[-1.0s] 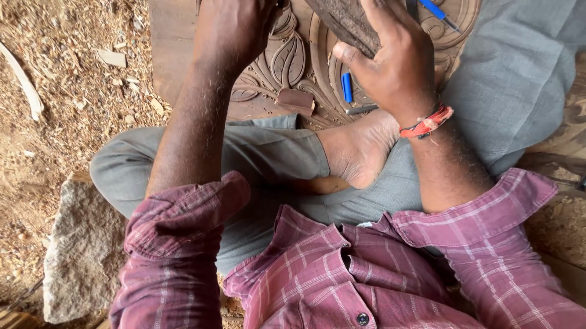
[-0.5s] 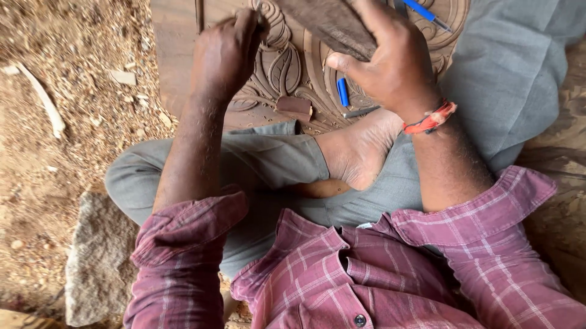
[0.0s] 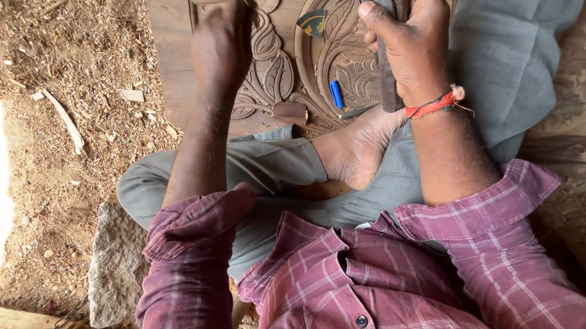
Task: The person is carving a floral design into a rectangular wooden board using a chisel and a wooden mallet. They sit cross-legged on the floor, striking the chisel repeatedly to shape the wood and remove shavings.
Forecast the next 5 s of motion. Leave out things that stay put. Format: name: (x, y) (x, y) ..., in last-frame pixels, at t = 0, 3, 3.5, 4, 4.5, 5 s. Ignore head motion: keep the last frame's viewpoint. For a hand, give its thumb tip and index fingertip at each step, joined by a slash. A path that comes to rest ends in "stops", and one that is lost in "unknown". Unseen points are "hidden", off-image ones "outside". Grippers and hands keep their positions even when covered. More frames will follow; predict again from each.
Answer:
dark wooden mallet stick: (389, 50) (360, 40) (346, 34) (359, 31) (338, 27) (361, 13)
right hand: (364, 9)/(375, 4) (341, 42)/(353, 16) (346, 44)/(353, 19) (351, 42)/(357, 20) (350, 46)/(345, 11) (352, 40)/outside

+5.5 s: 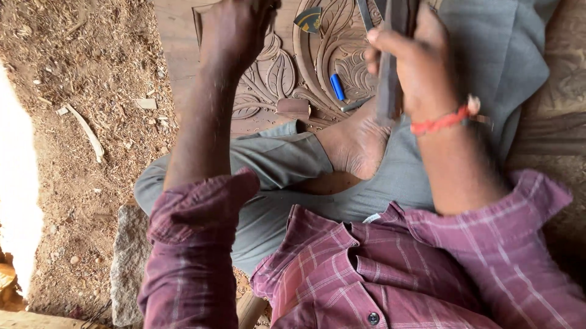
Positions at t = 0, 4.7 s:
dark wooden mallet stick: (394, 50) (339, 51)
left hand: (274, 9)/(269, 7) (269, 33)/(265, 28)
right hand: (373, 38)/(385, 18) (341, 77)/(353, 15)

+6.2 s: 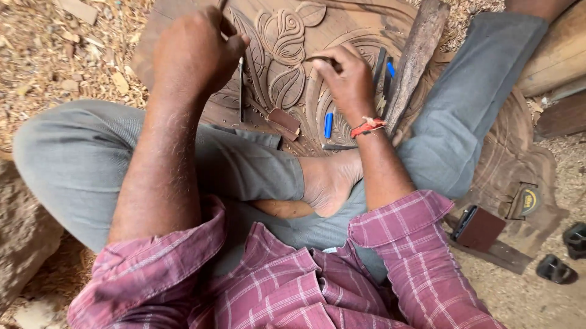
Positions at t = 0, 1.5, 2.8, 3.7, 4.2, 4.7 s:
dark sandpaper piece with yellow print: (318, 60) (297, 35) hidden hidden hidden (316, 33)
left hand: (245, 39)/(227, 37) (256, 46)/(237, 39) (261, 43)/(245, 36) (268, 48)/(251, 40) stops
right hand: (317, 61)/(320, 55) (294, 38)/(304, 31) unknown

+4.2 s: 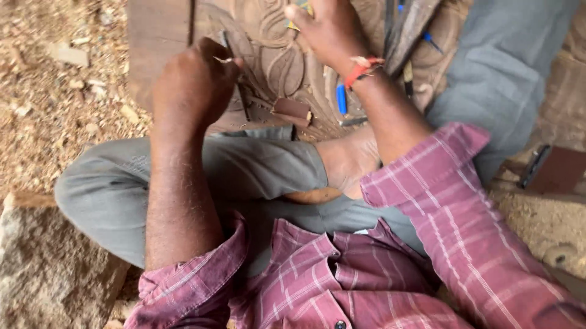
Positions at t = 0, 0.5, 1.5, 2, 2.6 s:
dark sandpaper piece with yellow print: hidden (291, 15) hidden hidden (341, 76)
left hand: (240, 57)/(220, 53) (240, 56)/(220, 50) (263, 82)/(231, 81) (265, 85)/(237, 87) (245, 67)/(244, 75)

